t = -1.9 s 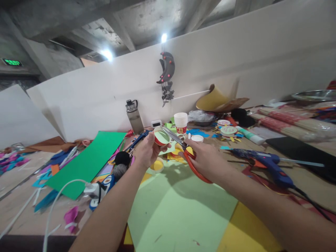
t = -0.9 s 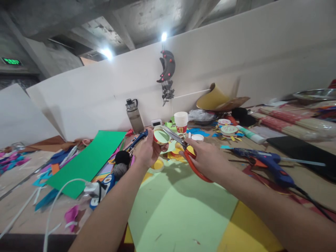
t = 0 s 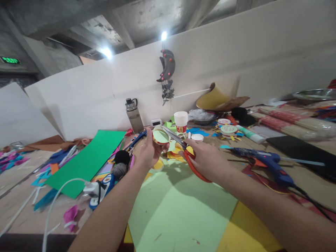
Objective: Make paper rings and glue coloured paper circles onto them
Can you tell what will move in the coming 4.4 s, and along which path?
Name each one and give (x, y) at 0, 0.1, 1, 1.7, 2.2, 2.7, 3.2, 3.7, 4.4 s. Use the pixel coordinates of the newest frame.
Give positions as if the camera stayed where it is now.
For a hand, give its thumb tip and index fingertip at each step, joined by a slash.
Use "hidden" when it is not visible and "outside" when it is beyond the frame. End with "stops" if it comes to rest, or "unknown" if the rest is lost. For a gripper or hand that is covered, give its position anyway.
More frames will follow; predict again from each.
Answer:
red paper ring with green circle: (161, 137) (159, 135) (157, 134) (156, 135) (156, 136) (158, 135) (154, 135) (156, 136) (164, 141)
left hand: (148, 127)/(164, 134) (147, 126)/(164, 133) (146, 126)/(161, 130) (145, 125)/(161, 131) (144, 125)/(161, 132) (147, 126)/(162, 135) (143, 124)/(159, 130) (144, 125)/(160, 134) (159, 132)/(168, 132)

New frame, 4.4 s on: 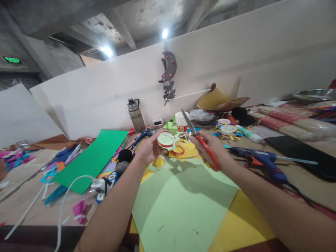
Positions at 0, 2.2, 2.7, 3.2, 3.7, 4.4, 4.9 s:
red-handled scissors: hidden (203, 146) (198, 140) (195, 142) (196, 141) (199, 137) (200, 135)
red paper ring with green circle: (165, 140) (179, 167) stops
yellow-lined paper ring with green backing: (159, 162) (159, 162) (159, 162) (159, 162) (163, 156) (180, 145) (181, 142)
left hand: (161, 132)/(169, 132) (206, 145)/(208, 146) (165, 142)/(168, 144) (159, 143)/(158, 144) (159, 149)/(161, 150) (178, 139)/(173, 134) (180, 147)/(179, 138)

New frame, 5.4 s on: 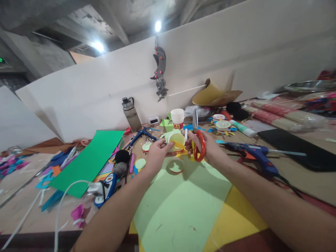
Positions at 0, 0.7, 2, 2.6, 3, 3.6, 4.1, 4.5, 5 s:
red-handled scissors: (197, 136) (191, 139) (182, 150) stops
yellow-lined paper ring with green backing: (176, 141) (175, 144) (159, 138) (159, 137) (158, 137) (159, 137) (158, 138) stops
left hand: (176, 143)/(175, 140) (179, 145)/(175, 141) (162, 135)/(159, 133) (162, 135)/(159, 133) (162, 135)/(159, 133) (163, 135)/(160, 133) (162, 136)/(160, 134) (163, 137)/(161, 134) (161, 139)/(160, 135)
right hand: (185, 132)/(191, 135) (178, 144)/(185, 134) (175, 154)/(178, 152) (175, 154)/(176, 151) (175, 154)/(177, 152) (174, 154)/(178, 153) (174, 155)/(178, 154) (174, 155)/(176, 152) (174, 157)/(177, 155)

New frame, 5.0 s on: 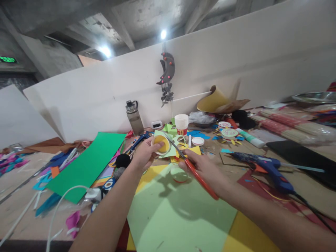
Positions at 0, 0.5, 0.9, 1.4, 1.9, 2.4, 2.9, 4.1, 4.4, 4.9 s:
left hand: (166, 145)/(164, 141) (162, 145)/(159, 141) (167, 148)/(164, 141) (164, 146)/(159, 133) (169, 142)/(161, 136) (170, 142)/(160, 136) (170, 143)/(160, 137) (166, 141)/(159, 137) (170, 143)/(163, 139) (167, 142)/(159, 136)

